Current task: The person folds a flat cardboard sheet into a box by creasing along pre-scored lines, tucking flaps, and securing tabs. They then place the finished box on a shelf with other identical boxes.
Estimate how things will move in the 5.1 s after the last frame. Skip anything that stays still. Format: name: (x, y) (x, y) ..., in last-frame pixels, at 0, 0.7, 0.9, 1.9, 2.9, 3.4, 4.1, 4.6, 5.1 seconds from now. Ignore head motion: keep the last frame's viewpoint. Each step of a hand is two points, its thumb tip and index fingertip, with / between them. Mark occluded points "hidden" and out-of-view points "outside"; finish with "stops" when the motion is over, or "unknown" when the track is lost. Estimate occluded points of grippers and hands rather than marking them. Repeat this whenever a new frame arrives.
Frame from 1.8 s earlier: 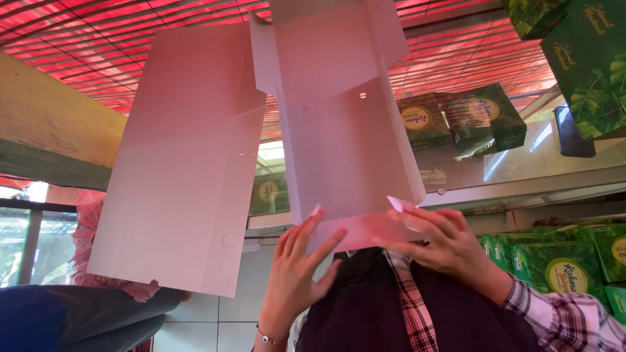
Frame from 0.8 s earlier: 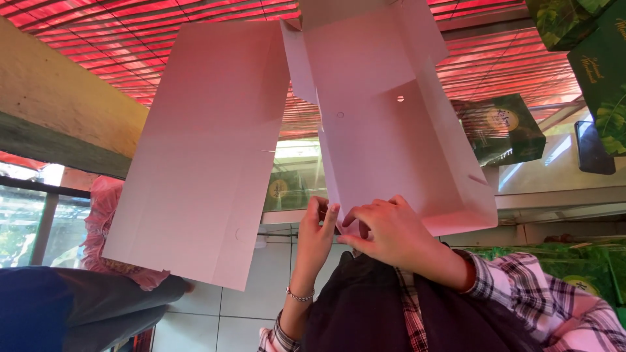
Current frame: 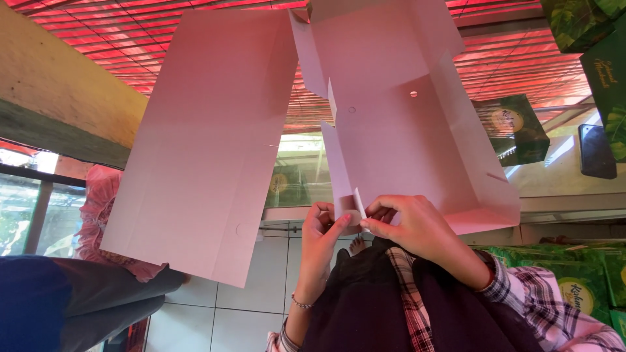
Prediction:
green cardboard bakery box: (391, 112) (394, 110) (394, 110) (392, 112) (377, 110) (371, 106) (345, 107) stops
left hand: (347, 216)/(338, 211) (364, 212)/(351, 208) (378, 220)/(350, 209) (373, 222)/(357, 209) (321, 205)/(312, 210) (309, 191)/(296, 194) (373, 227)/(363, 212) (353, 226)/(349, 209) (345, 230)/(343, 204)
right hand: (365, 224)/(369, 220) (371, 211)/(371, 198) (371, 211)/(369, 202) (374, 216)/(364, 206) (470, 202)/(465, 194) (455, 206)/(459, 209) (390, 215)/(382, 208) (374, 221)/(362, 218) (367, 225)/(357, 221)

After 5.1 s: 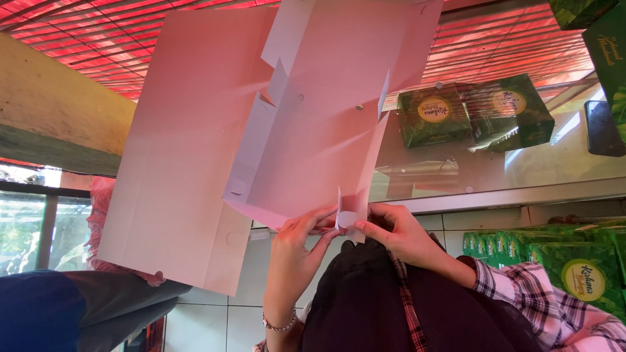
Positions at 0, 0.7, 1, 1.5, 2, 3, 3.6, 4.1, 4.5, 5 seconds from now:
green cardboard bakery box: (328, 112) (331, 113) (337, 113) (345, 107) (342, 111) (404, 83) (410, 93) (406, 94) stops
left hand: (336, 234)/(333, 207) (346, 241)/(356, 213) (360, 219)/(361, 212) (388, 216)/(383, 214) (395, 207)/(390, 194) (386, 155)/(373, 157) (363, 148)/(361, 150) (340, 144)/(337, 149) (339, 148)/(336, 154) (349, 159)/(335, 153)
right hand: (360, 226)/(351, 222) (364, 223)/(362, 228) (367, 230)/(375, 223) (405, 221)/(408, 214) (404, 213)/(416, 202) (333, 116)/(353, 105) (370, 104)/(376, 100) (350, 135)/(353, 115) (360, 148)/(357, 132) (353, 150)/(348, 149)

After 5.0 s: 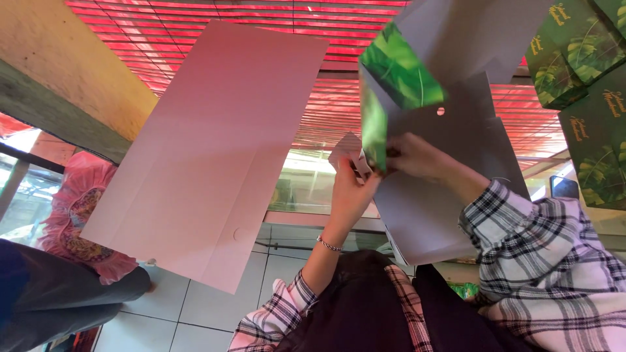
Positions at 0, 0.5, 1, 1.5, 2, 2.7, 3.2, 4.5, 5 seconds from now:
green cardboard bakery box: (435, 127) (431, 128) (429, 130) (401, 136) (432, 128) (448, 100) (425, 114) (428, 116) (416, 115)
left hand: (372, 170)/(360, 163) (369, 175)/(354, 175) (373, 176)/(359, 171) (359, 179)/(349, 170) (396, 160)/(378, 163) (499, 104)/(493, 89) (477, 143)/(487, 130) (469, 134)/(470, 140) (452, 145)/(454, 138)
right hand: (377, 164)/(371, 163) (368, 163)/(366, 159) (369, 171)/(363, 168) (434, 171)/(437, 139) (492, 153)/(485, 139) (542, 140)/(533, 141) (491, 138)/(480, 145) (485, 136)/(476, 130) (479, 149)/(480, 136)

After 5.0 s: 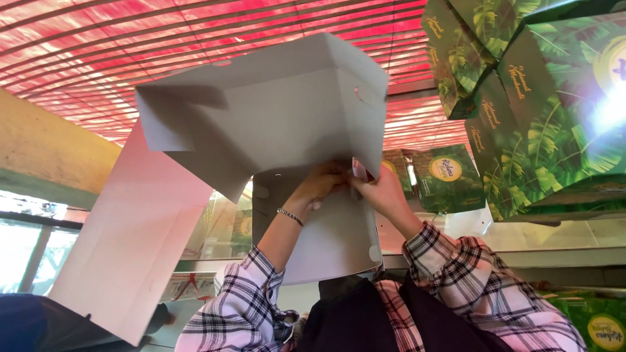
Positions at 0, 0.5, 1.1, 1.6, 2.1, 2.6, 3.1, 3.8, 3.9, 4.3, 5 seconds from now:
green cardboard bakery box: (298, 156) (301, 162) (303, 163) (305, 163) (302, 164) (304, 161) (303, 161) (300, 161) (300, 164) (313, 184) (328, 161)
left hand: (345, 175)/(350, 167) (347, 177)/(355, 169) (358, 177)/(359, 175) (353, 181)/(361, 168) (353, 177)/(359, 173) (348, 176)/(354, 174) (237, 152)/(224, 142) (213, 164)/(200, 150) (222, 162)/(215, 150) (239, 171)/(234, 165) (277, 178)/(267, 170)
right hand: (355, 180)/(358, 165) (348, 193)/(356, 172) (346, 198)/(355, 168) (354, 190)/(359, 176) (360, 179)/(367, 169) (355, 169)/(362, 159) (353, 173)/(361, 162) (368, 113)/(409, 74) (348, 133)/(362, 113) (289, 141)/(295, 132) (302, 175)/(307, 164)

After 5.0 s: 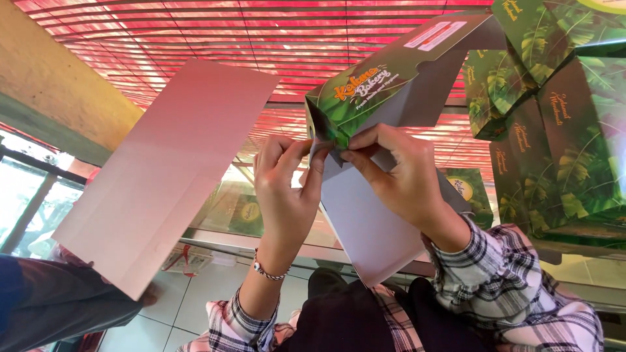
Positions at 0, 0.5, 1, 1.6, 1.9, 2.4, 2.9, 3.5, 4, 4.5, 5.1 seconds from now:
green cardboard bakery box: (377, 147) (390, 149) (390, 149) (351, 168) (348, 161) (318, 153) (298, 150) (291, 156) (292, 164) (331, 149) (346, 154)
left hand: (322, 154)/(315, 144) (326, 173)/(318, 150) (338, 175)/(324, 159) (243, 147)/(229, 142) (270, 148)/(255, 126) (353, 164)/(340, 152) (332, 180)/(328, 170) (331, 178)/(324, 160) (340, 172)/(345, 165) (292, 176)/(297, 165) (269, 150)/(275, 140)
right hand: (347, 156)/(355, 146) (351, 162)/(354, 142) (352, 158)/(344, 146) (463, 167)/(544, 140) (405, 160)/(435, 114) (405, 159)/(402, 138) (365, 170)/(372, 165) (335, 186)/(354, 161) (358, 169)/(373, 152) (403, 101)/(406, 74) (405, 130)/(398, 120)

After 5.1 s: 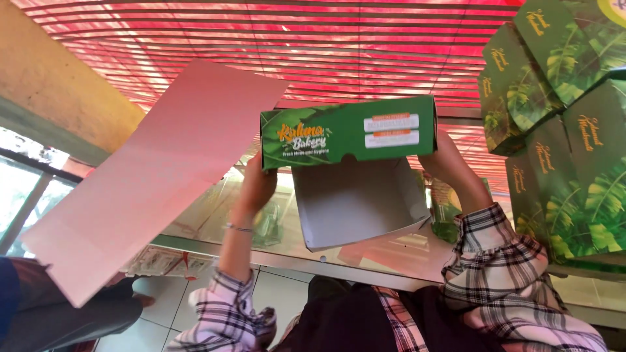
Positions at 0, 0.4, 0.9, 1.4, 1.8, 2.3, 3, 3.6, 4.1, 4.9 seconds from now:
green cardboard bakery box: (352, 166) (352, 198) (348, 207) (344, 207) (338, 204) (359, 202) (422, 192) (440, 146) (439, 104) (444, 95)
left hand: (273, 162)/(279, 152) (278, 198)/(283, 159) (309, 230)/(277, 201) (311, 239)/(279, 209) (306, 234)/(280, 206) (312, 235)/(288, 202) (378, 222)/(357, 189) (398, 194)/(387, 156) (399, 145)/(391, 110) (401, 136)/(390, 97)
right hand: (413, 142)/(406, 131) (404, 173)/(391, 144) (407, 225)/(404, 184) (401, 234)/(402, 197) (400, 225)/(396, 198) (426, 229)/(427, 194) (496, 227)/(493, 204) (480, 193)/(499, 167) (475, 155)/(492, 131) (477, 158)/(498, 132)

